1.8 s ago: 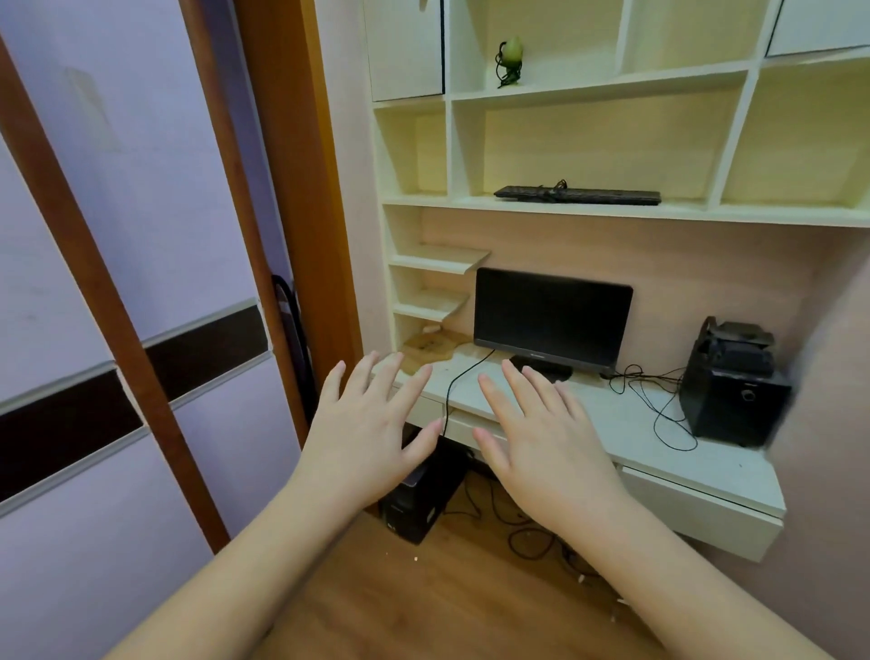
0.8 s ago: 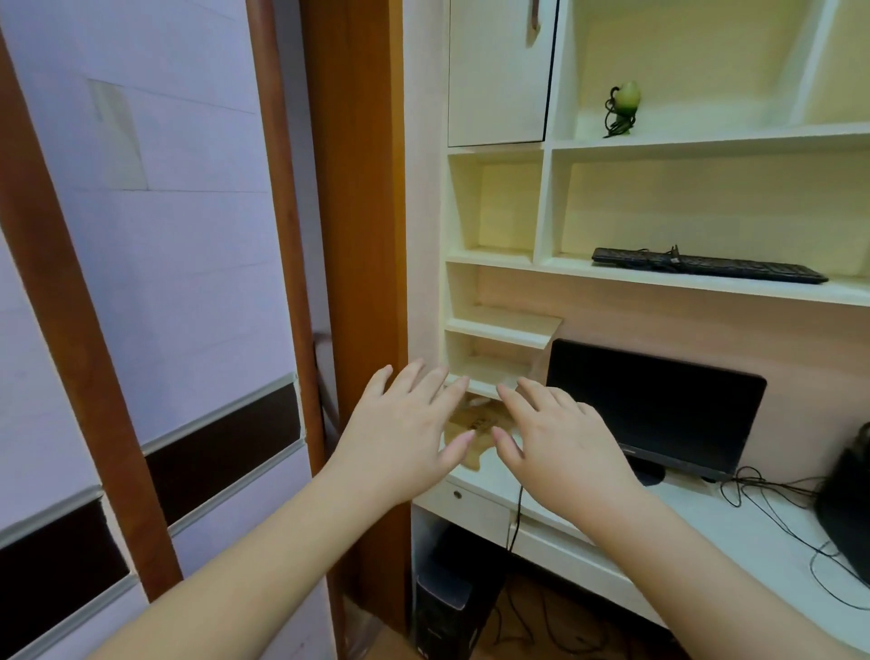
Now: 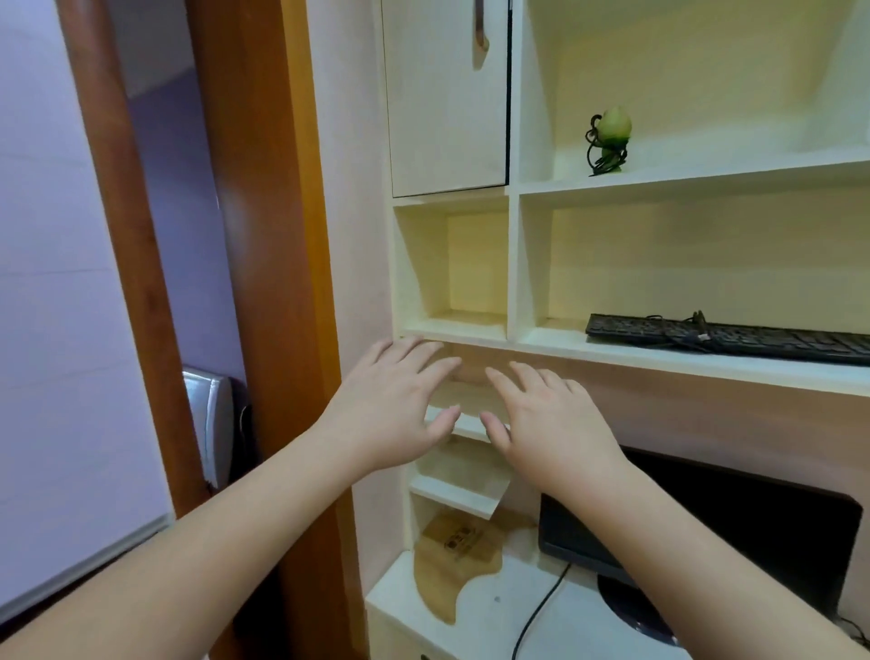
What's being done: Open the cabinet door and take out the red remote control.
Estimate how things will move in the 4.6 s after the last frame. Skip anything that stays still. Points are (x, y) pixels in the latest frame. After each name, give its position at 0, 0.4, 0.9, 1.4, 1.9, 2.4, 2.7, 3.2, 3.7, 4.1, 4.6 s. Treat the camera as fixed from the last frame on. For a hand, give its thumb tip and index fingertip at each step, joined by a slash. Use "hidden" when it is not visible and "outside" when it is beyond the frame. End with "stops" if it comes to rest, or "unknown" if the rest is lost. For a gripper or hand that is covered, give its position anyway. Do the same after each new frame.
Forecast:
white cabinet door with handle: (446, 84) (446, 84) (446, 84) (446, 84) (446, 84) (439, 49) (438, 43) (410, 29) (369, 26) (341, 13) (324, 27)
left hand: (462, 399)/(461, 346) (447, 342)/(450, 300) (408, 260)/(414, 221) (460, 205)/(467, 168) (489, 152)/(492, 124) (491, 143)/(494, 108) (485, 121)/(484, 87) (471, 112)/(441, 53) (389, 103)/(362, 39) (354, 121)/(359, 99) (333, 161)/(327, 126)
right hand: (481, 407)/(487, 359) (481, 346)/(491, 314) (437, 257)/(449, 219) (479, 205)/(485, 169) (519, 171)/(513, 139) (513, 181)/(499, 161) (504, 188)/(495, 164) (481, 193)/(462, 154) (406, 193)/(380, 150) (385, 208)/(355, 166) (378, 221)/(348, 181)

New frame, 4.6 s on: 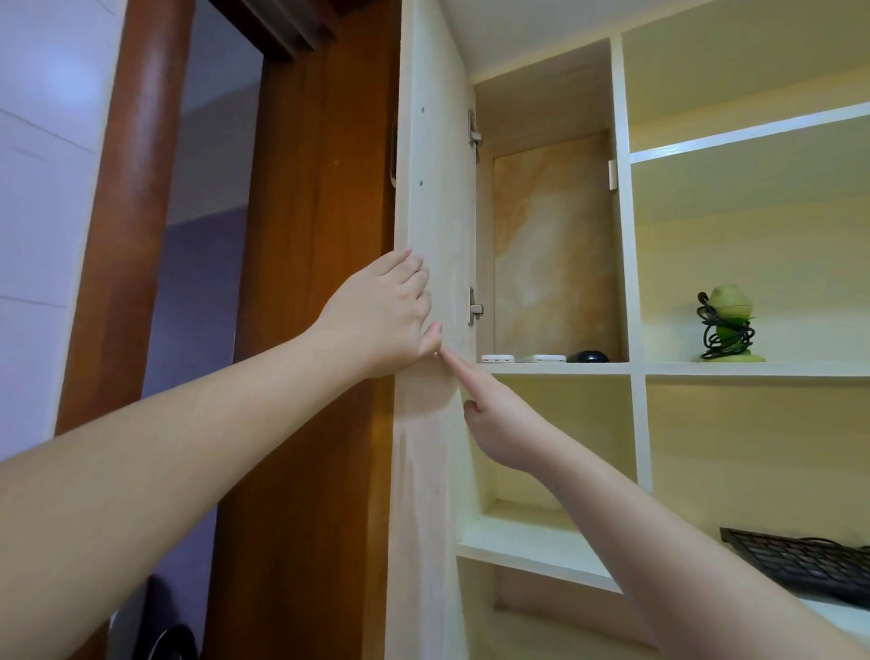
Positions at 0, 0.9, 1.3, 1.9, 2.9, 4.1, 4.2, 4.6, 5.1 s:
white cabinet door with handle: (438, 177) (438, 210) stops
red and white remote control: (498, 358) (498, 358) (498, 358) hidden (524, 360) (535, 319) (539, 319) (547, 330) (568, 392)
left hand: (444, 322)/(427, 278) (484, 395)/(481, 354) (523, 368)/(511, 340) (511, 350)/(502, 364) (522, 354)/(490, 359) (532, 325)/(518, 312) (535, 324)/(522, 305) (539, 347)/(526, 326) (563, 418)/(544, 374)
right hand: (482, 401)/(440, 345) (565, 366)/(528, 331) (571, 353)/(537, 325) (563, 346)/(530, 324) (562, 334)/(527, 324) (574, 324)/(547, 320) (574, 325)/(555, 318) (586, 333)/(572, 328) (625, 394)/(617, 394)

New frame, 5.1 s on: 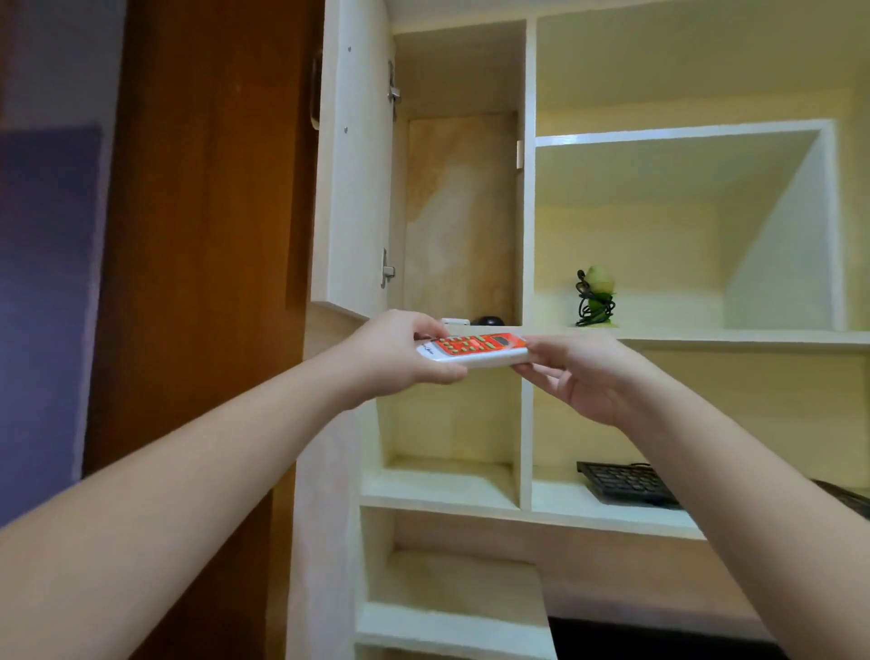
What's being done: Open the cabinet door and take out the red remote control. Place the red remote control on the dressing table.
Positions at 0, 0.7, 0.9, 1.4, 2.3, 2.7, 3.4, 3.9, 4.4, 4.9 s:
red and white remote control: (474, 348) (791, 521) outside hidden hidden hidden hidden hidden hidden hidden
left hand: (470, 370)/(454, 332) (777, 565)/(753, 484) outside unknown
right hand: (521, 351)/(514, 351) outside outside unknown

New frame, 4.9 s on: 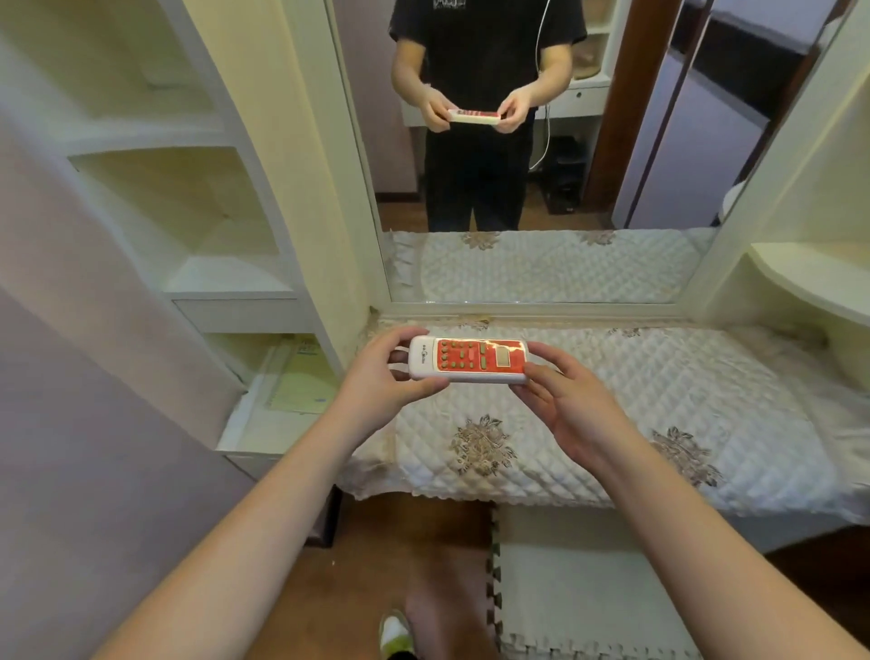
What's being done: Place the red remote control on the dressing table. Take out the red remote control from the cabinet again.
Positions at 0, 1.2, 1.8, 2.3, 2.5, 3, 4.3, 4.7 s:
red and white remote control: (469, 359) (429, 327) (441, 345) stops
left hand: (444, 384)/(429, 335) (407, 331)/(395, 309) (406, 343)/(414, 341) (415, 348)/(412, 338) (413, 346)/(409, 336) (407, 347)/(403, 342) (318, 386)/(311, 352) (256, 440)/(223, 412)
right hand: (521, 363)/(519, 344) (461, 329)/(463, 318) (471, 344)/(469, 339) (467, 347)/(471, 348) (466, 346)/(470, 346) (474, 349)/(475, 345) (362, 386)/(372, 355) (302, 418)/(304, 391)

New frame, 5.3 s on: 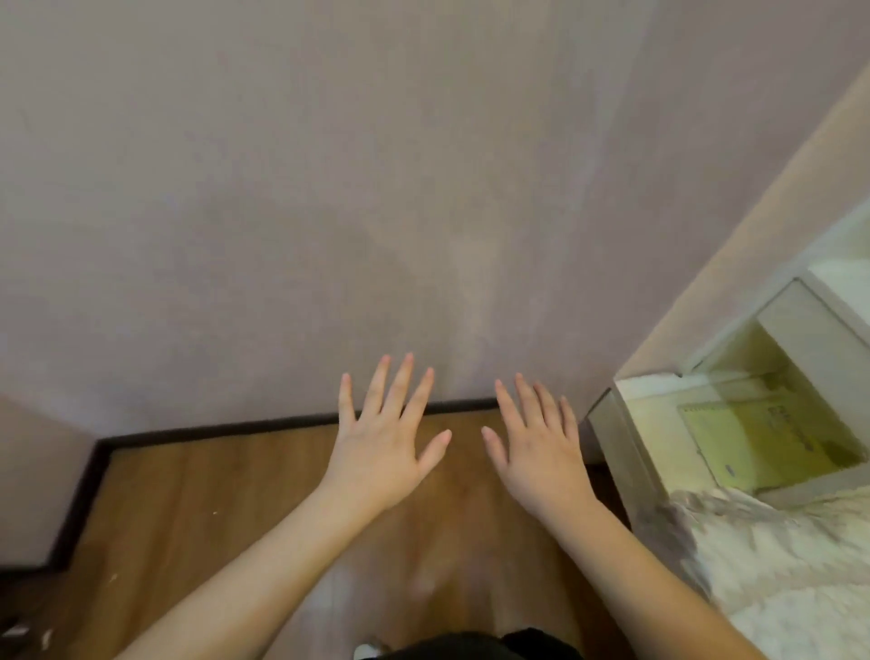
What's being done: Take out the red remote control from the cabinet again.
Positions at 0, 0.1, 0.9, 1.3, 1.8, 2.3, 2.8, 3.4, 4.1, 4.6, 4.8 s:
left hand: (447, 432)/(426, 373) (384, 436)/(362, 379) (20, 553)/outside outside outside unknown
right hand: (488, 428)/(502, 389) (433, 428)/(447, 387) (75, 509)/(75, 468) outside outside unknown

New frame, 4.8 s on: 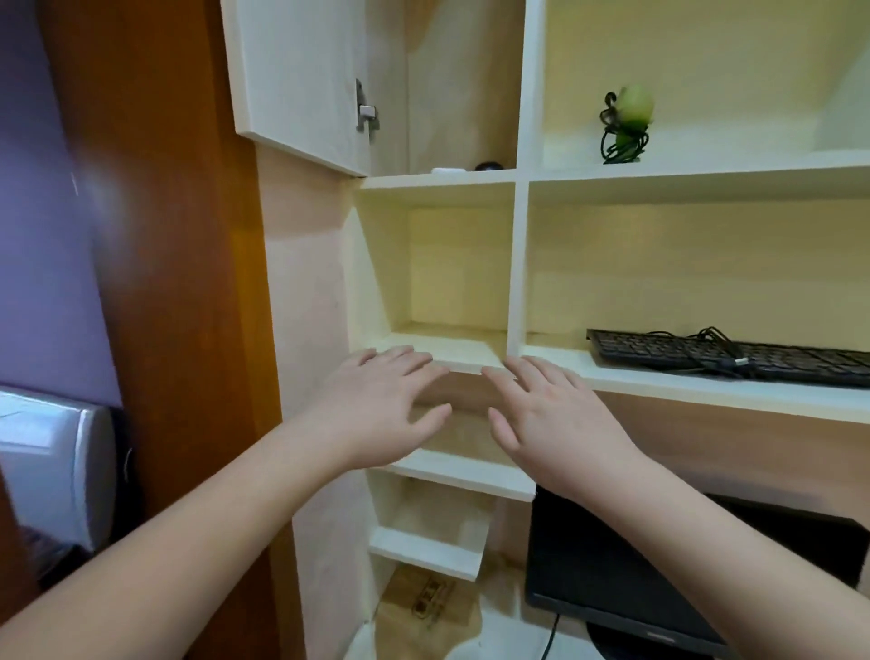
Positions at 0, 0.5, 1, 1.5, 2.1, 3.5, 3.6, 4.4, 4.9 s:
red and white remote control: (447, 170) (447, 170) (447, 170) (447, 170) (447, 170) (446, 174) (446, 175) (440, 140) (431, 128)
left hand: (454, 400)/(454, 355) (458, 283)/(457, 254) (417, 214)/(426, 184) (437, 185)/(432, 156) (450, 213)/(445, 159) (433, 168)/(414, 169) (432, 164)/(416, 153) (436, 145)/(419, 122) (417, 158)/(409, 127)
right hand: (490, 411)/(492, 375) (488, 314)/(482, 279) (447, 213)/(442, 181) (452, 176)/(445, 151) (473, 143)/(448, 112) (477, 145)/(453, 141) (473, 149)/(450, 148) (456, 137)/(455, 147) (464, 91)/(447, 105)

